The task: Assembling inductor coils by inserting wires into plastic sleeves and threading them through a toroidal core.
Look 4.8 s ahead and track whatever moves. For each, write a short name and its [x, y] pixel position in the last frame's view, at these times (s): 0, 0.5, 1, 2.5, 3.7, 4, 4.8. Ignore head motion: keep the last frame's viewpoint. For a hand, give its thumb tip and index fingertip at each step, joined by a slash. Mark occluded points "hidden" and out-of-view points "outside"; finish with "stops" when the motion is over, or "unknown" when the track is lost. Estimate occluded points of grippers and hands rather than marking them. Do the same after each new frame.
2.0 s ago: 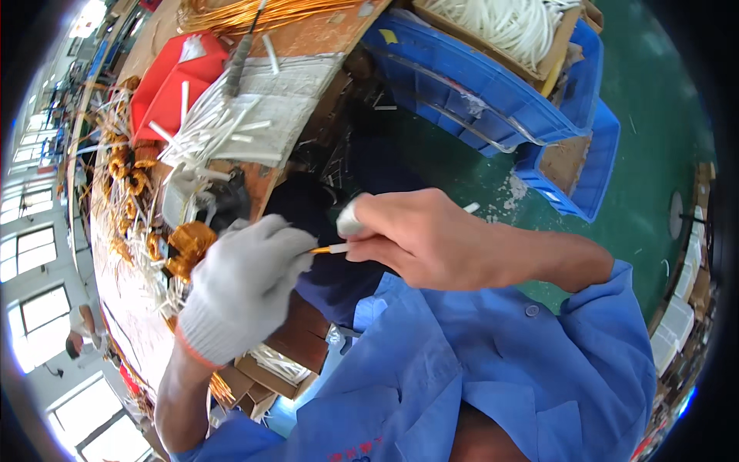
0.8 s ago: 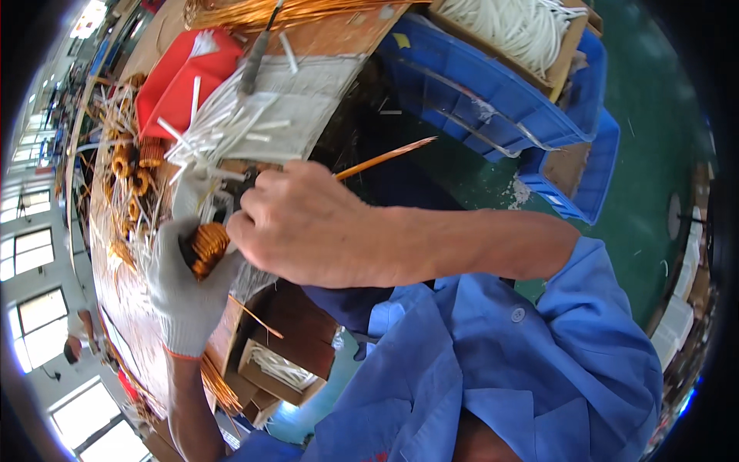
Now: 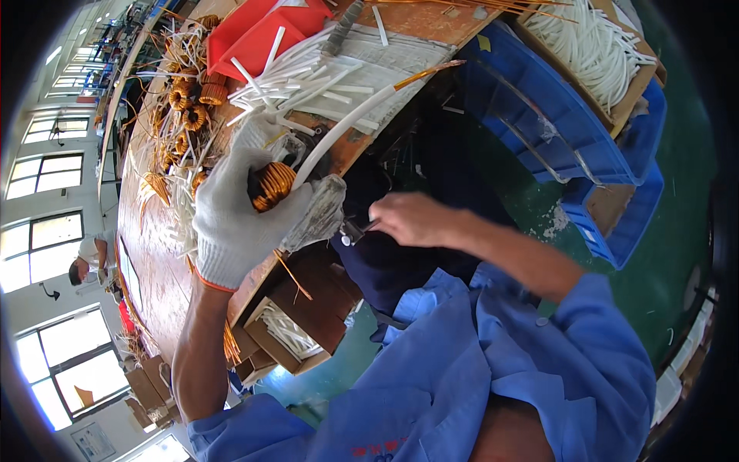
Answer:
copper-wound toroidal coil: [273, 185] [216, 221] [285, 231] [276, 171] [274, 196] stops
long white sleeve: [335, 131] [381, 112] [432, 97] hidden hidden hidden hidden
metal vise handle: [363, 229] [358, 234] [350, 243] [370, 231] [357, 209] [365, 228] [352, 240]
left hand: [296, 186]/[270, 161] [278, 230]/[251, 193] [306, 240]/[267, 174] [308, 171]/[285, 149] [200, 238]/[221, 229] [264, 274]/[269, 270] [245, 215]/[243, 218]
right hand: [373, 228]/[380, 220] [294, 238]/[261, 217] [325, 221]/[325, 171] [385, 250]/[366, 230] [379, 209]/[384, 213] [368, 235]/[377, 230] outside

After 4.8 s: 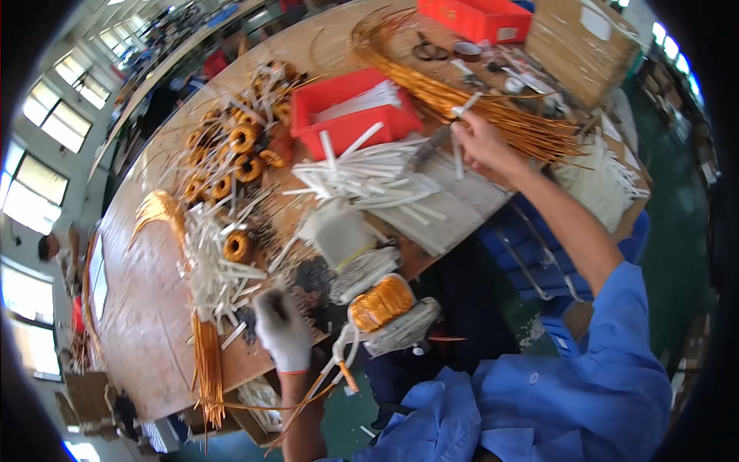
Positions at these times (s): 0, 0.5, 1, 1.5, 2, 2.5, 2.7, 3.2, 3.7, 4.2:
gray-handled hook tool: [428, 148] [434, 157] [439, 167] stops
long copper wire: hidden hidden [489, 112] [577, 99] [463, 320] [480, 347] [471, 341] [463, 374] [452, 387] [406, 351]
short white sleeve: hidden hidden hidden [413, 390] [379, 314] [399, 353] [404, 364] [416, 385] [436, 387] hidden
left hand: [283, 293]/[280, 296] [286, 315]/[279, 308] [305, 352]/[298, 339] [431, 381]/[440, 371] [418, 284]/[399, 251] [470, 329]/[473, 342] [392, 356]/[393, 354] [421, 389]/[427, 368] [426, 396]/[425, 383] [475, 376]/[475, 367]
right hand: [455, 124]/[453, 120] [446, 153]/[439, 151] [454, 113]/[453, 102] [590, 17]/[576, 19] [511, 340]/[512, 333] [481, 358]/[484, 331] [497, 350]/[491, 337] [484, 371]/[476, 363] [471, 392]/[459, 383] [502, 375]/[491, 370]

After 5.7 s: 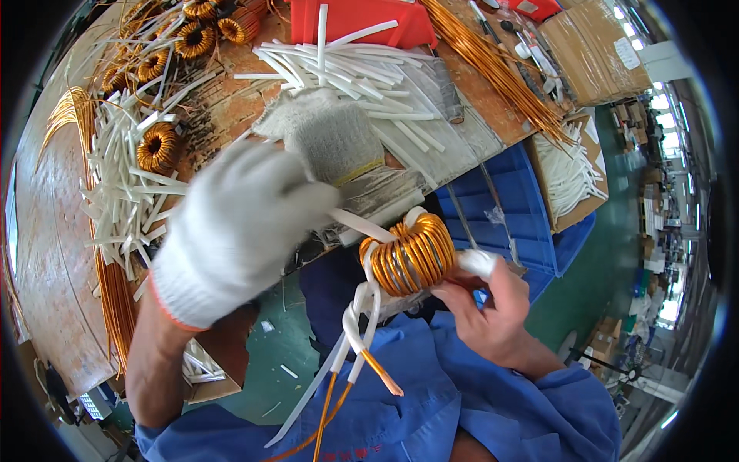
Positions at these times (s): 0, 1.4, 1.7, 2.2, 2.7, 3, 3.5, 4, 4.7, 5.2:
long copper wire: [453, 271] [453, 303] stops
white zip tie: hidden outside outside [517, 82] [505, 367] [480, 368] [371, 267] [374, 262] [395, 343] [367, 293]
left hand: [307, 216]/[327, 196] [330, 241]/[348, 246] [341, 259]/[335, 259] [346, 263]/[342, 252] [334, 279]/[336, 253] [328, 275]/[327, 246] [342, 278]/[354, 262] [339, 296]/[323, 298] [408, 368]/[393, 367] [358, 332]/[348, 319]
right hand: [430, 276]/[448, 271] outside [415, 0]/outside [641, 130]/[631, 101] [545, 432]/[561, 441] [478, 438]/[518, 450] [406, 297]/[411, 289] [387, 302]/[397, 285] [384, 291]/[402, 257] [382, 295]/[399, 271]

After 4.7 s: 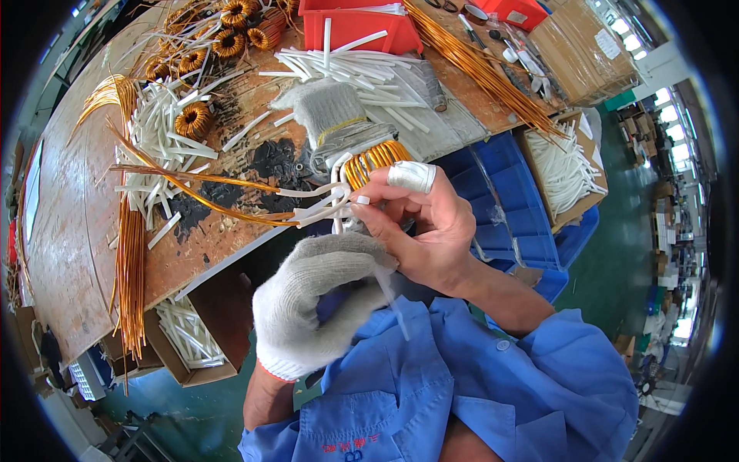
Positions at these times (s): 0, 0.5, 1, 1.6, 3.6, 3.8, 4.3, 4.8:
white zip tie: [375, 271] [351, 224] [392, 162] [431, 174] [431, 174] [431, 174] [231, 192] [277, 287]
left hand: [383, 287]/[364, 270] [338, 251]/[332, 240] [341, 217]/[337, 194] [315, 153]/[318, 155] [322, 182]/[304, 163] [371, 207]/[339, 170] [363, 237]/[325, 192] [355, 234]/[322, 195]
right hand: [363, 215]/[375, 179] [360, 217]/[372, 187] [416, 149]/[431, 145] [375, 262]/[373, 289] [365, 228]/[378, 217] [377, 240]/[389, 228] [229, 230]/[249, 256] [256, 365]/[264, 332]

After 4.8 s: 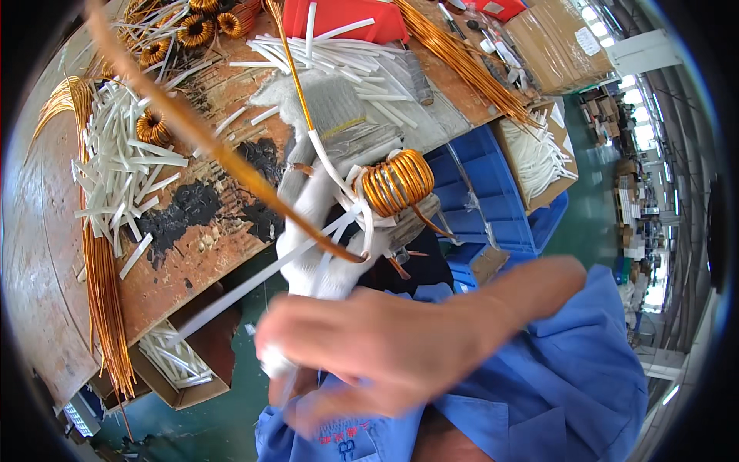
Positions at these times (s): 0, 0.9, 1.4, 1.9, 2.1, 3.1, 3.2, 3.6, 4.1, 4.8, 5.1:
long copper wire: [431, 225] [402, 232] [415, 224] [404, 228] [389, 268] [390, 109] [440, 122] [425, 86] hidden [411, 273] [419, 284]
left hand: [363, 246]/[321, 204] [324, 210]/[307, 180] [308, 233]/[302, 196] [318, 199]/[318, 70] [386, 228]/[368, 141] [385, 193]/[363, 157] [379, 191]/[360, 159] [334, 158]/[337, 141] [338, 162]/[340, 137] [280, 108]/[281, 117] [404, 291]/[413, 249]
right hand: [299, 411]/[293, 371] [429, 273]/[434, 279] [447, 261]/[439, 268] [433, 263]/[441, 269] [411, 301]/[430, 299] [406, 112]/[404, 121] [469, 140]/[459, 139] [435, 116]/[439, 133] [234, 5]/[231, 23] [516, 290]/[506, 295] [498, 298]/[495, 292]

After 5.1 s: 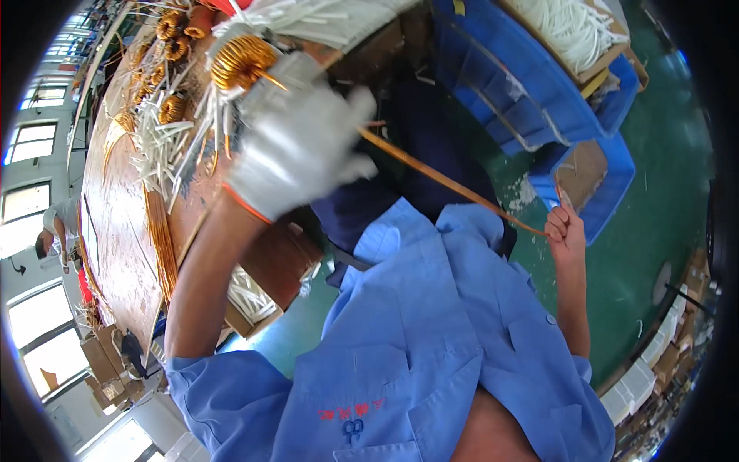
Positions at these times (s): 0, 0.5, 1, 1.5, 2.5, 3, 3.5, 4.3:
long copper wire: [439, 177] [67, 74] [121, 39] [90, 54] [129, 95] [268, 195] [439, 86] [372, 101]
left hand: [363, 166]/[352, 116] [66, 74]/[129, 56] unknown
right hand: [567, 201]/[561, 192] outside [253, 13]/[275, 29] [218, 31]/[232, 36] [279, 116]/[279, 108] [269, 198]/[286, 170] [427, 94]/[430, 200] [443, 124]/[468, 214]

